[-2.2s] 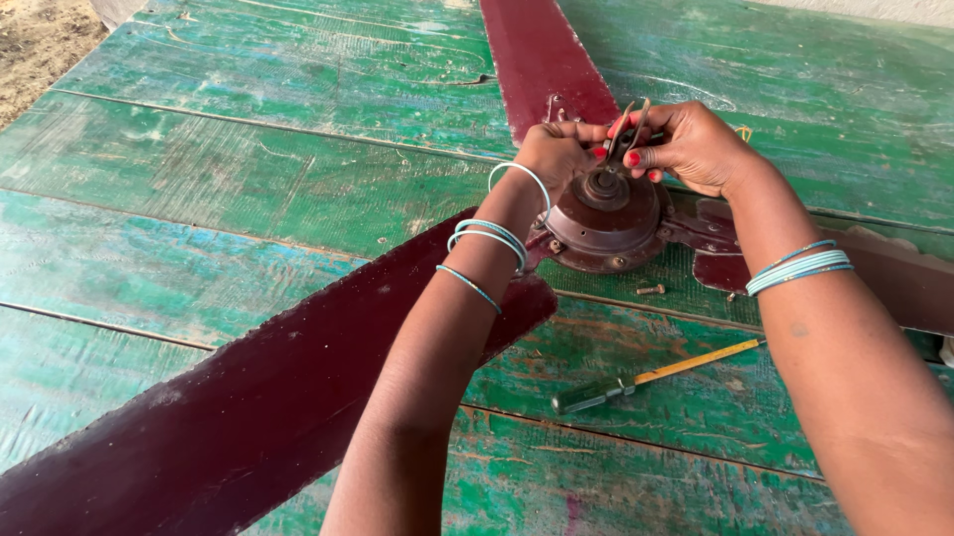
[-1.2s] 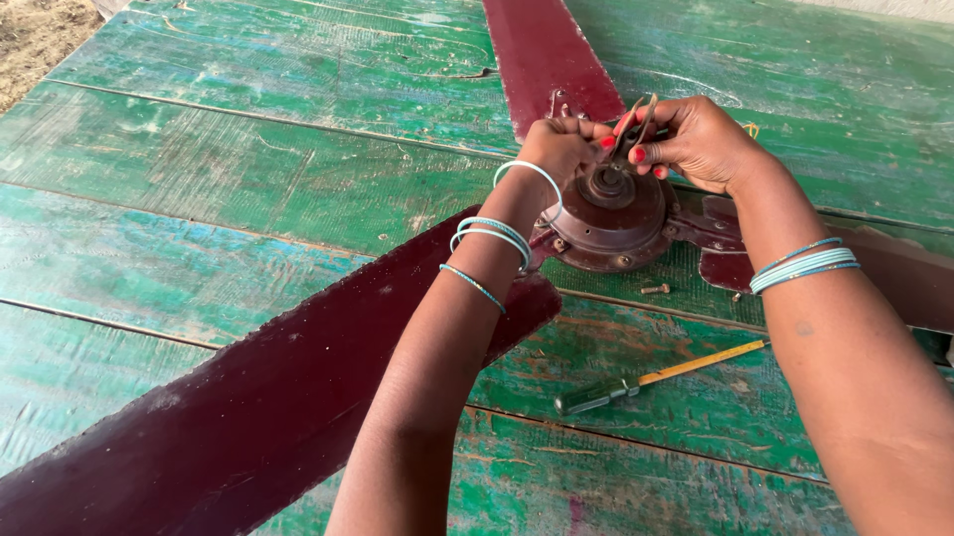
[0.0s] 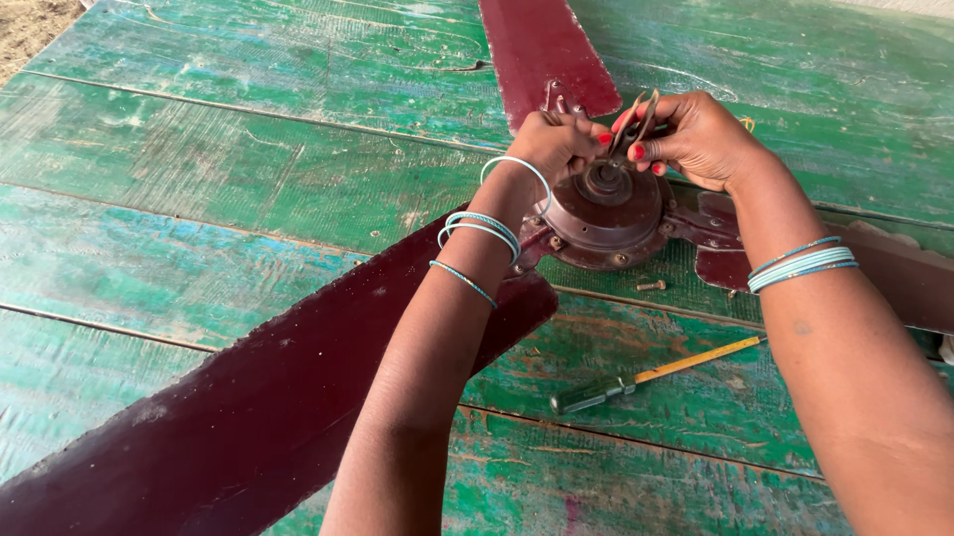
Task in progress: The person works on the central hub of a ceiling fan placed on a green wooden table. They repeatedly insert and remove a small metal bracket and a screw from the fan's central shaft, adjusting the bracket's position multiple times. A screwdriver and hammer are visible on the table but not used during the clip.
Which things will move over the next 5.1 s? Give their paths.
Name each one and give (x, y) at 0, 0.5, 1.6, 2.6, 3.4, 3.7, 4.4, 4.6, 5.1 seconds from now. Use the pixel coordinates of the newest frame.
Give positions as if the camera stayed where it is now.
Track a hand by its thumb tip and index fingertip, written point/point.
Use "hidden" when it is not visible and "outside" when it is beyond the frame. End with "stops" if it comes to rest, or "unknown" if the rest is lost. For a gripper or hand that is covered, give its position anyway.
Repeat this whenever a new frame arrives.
right hand: (630, 153)/(620, 130) (629, 155)/(619, 133) (626, 150)/(615, 120) (611, 147)/(612, 135) stops

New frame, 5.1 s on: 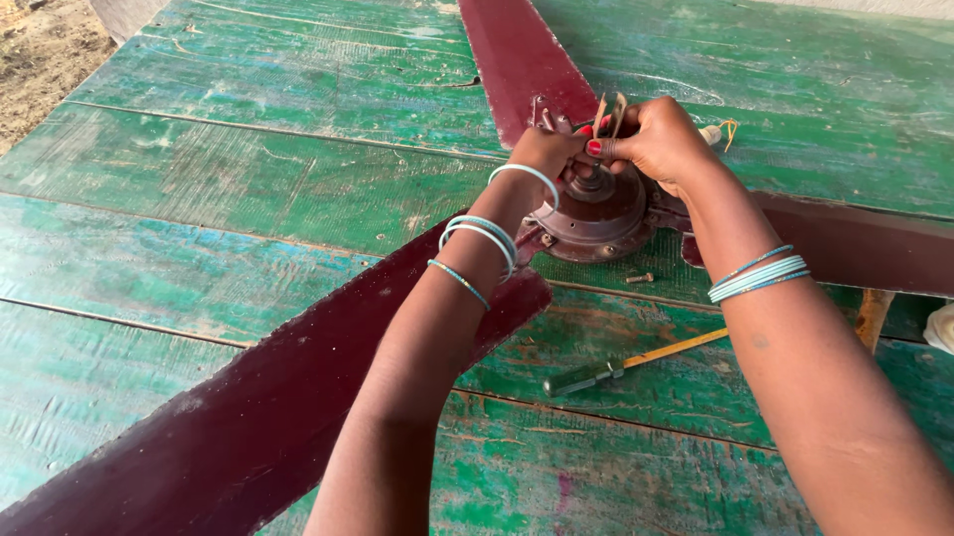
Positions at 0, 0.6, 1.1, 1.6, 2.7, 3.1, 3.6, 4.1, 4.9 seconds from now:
left hand: (584, 132)/(593, 149) (582, 153)/(577, 144) (577, 148)/(577, 131) (568, 144)/(577, 132) (574, 153)/(574, 136) (579, 135)/(576, 150) (582, 137)/(580, 151) (577, 146)/(575, 152) (577, 155)/(569, 138)

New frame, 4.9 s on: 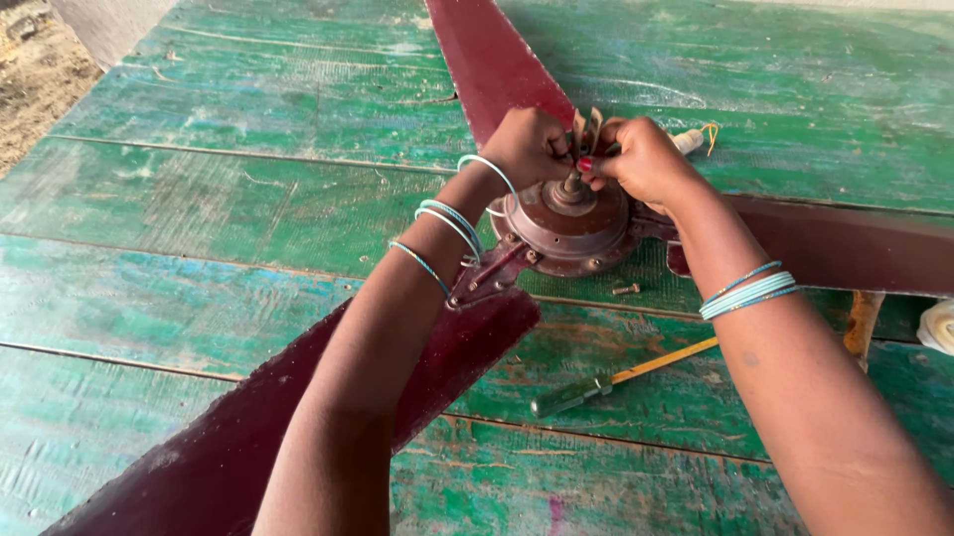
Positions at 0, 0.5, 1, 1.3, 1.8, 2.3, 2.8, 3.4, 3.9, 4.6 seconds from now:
left hand: (566, 171)/(556, 155) (564, 174)/(555, 157) (561, 167)/(559, 154) (566, 170)/(562, 158) (577, 159)/(571, 132) (572, 161)/(574, 133) (558, 156)/(560, 154) (564, 149)/(559, 159) (564, 158)/(563, 155) (566, 166)/(565, 157)
right hand: (584, 164)/(581, 157) (585, 173)/(578, 160) (592, 158)/(583, 142) (588, 163)/(581, 149) (591, 150)/(582, 128) (586, 159)/(580, 143) (576, 170)/(579, 148) (574, 168)/(578, 151) stops

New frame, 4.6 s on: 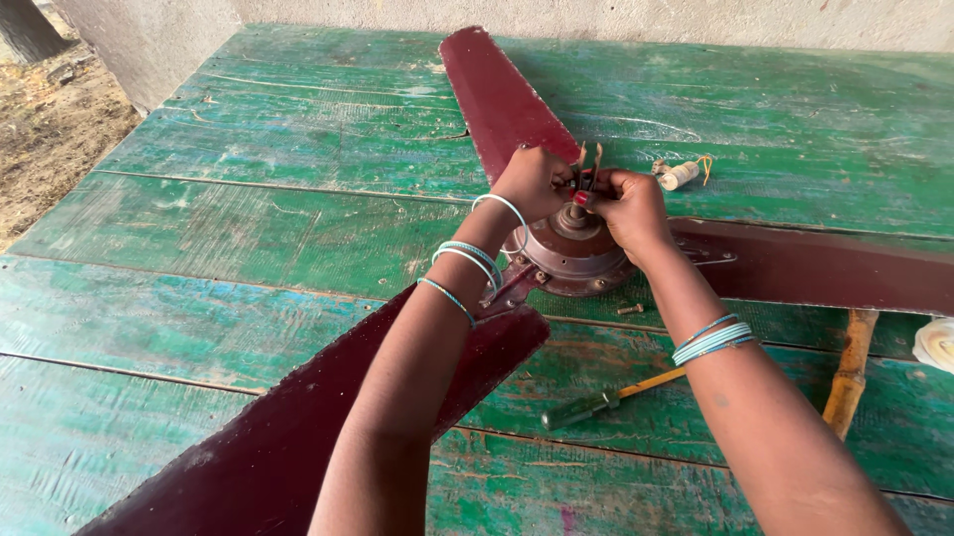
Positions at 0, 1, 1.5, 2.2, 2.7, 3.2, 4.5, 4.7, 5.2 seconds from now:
dark metal bolt: (568, 183) (570, 182) (570, 180) hidden hidden (525, 209) hidden hidden (580, 160)
thin metal pin: hidden hidden hidden hidden hidden (635, 182) (623, 165) (606, 162) (605, 156)
left hand: (566, 193)/(565, 185) (572, 195)/(561, 183) (573, 193)/(560, 182) (561, 180)/(563, 186) (566, 185)/(562, 191) (495, 143)/(532, 177) (550, 171)/(555, 159) (575, 181)/(573, 150) (599, 174)/(595, 151)
right hand: (578, 199)/(578, 183) (579, 203)/(584, 192) (582, 202)/(588, 193) (576, 201)/(579, 185) (577, 202)/(578, 187) (614, 190)/(620, 159) (636, 173)/(636, 156) (623, 165)/(621, 157) (618, 159)/(615, 147)

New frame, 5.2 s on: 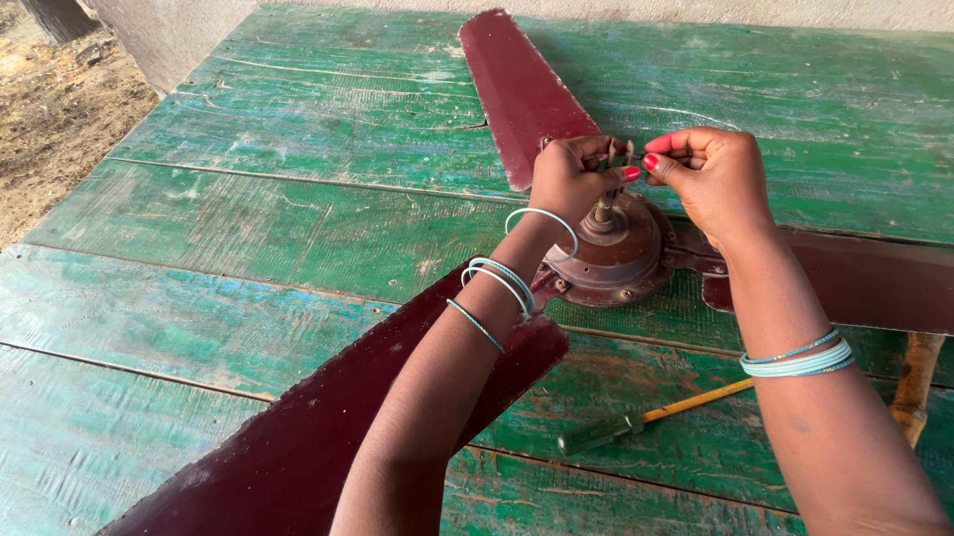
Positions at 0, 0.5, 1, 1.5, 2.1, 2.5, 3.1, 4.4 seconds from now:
dark metal bolt: (608, 161) (608, 161) (608, 164) (608, 165) (597, 161) (599, 162) (604, 164) (590, 181)
left hand: (629, 176)/(625, 150) (630, 176)/(616, 154) (632, 178)/(618, 150) (625, 174)/(620, 138) (604, 182)/(624, 143) (612, 175)/(617, 145) (625, 180)/(608, 164) (610, 147)/(607, 157)
right hand: (650, 160)/(648, 148) (645, 161)/(639, 143) (648, 156)/(650, 119) (645, 159)/(655, 126) (642, 158)/(654, 131) (643, 157)/(661, 142) (644, 165)/(649, 148) (603, 171)/(623, 157)

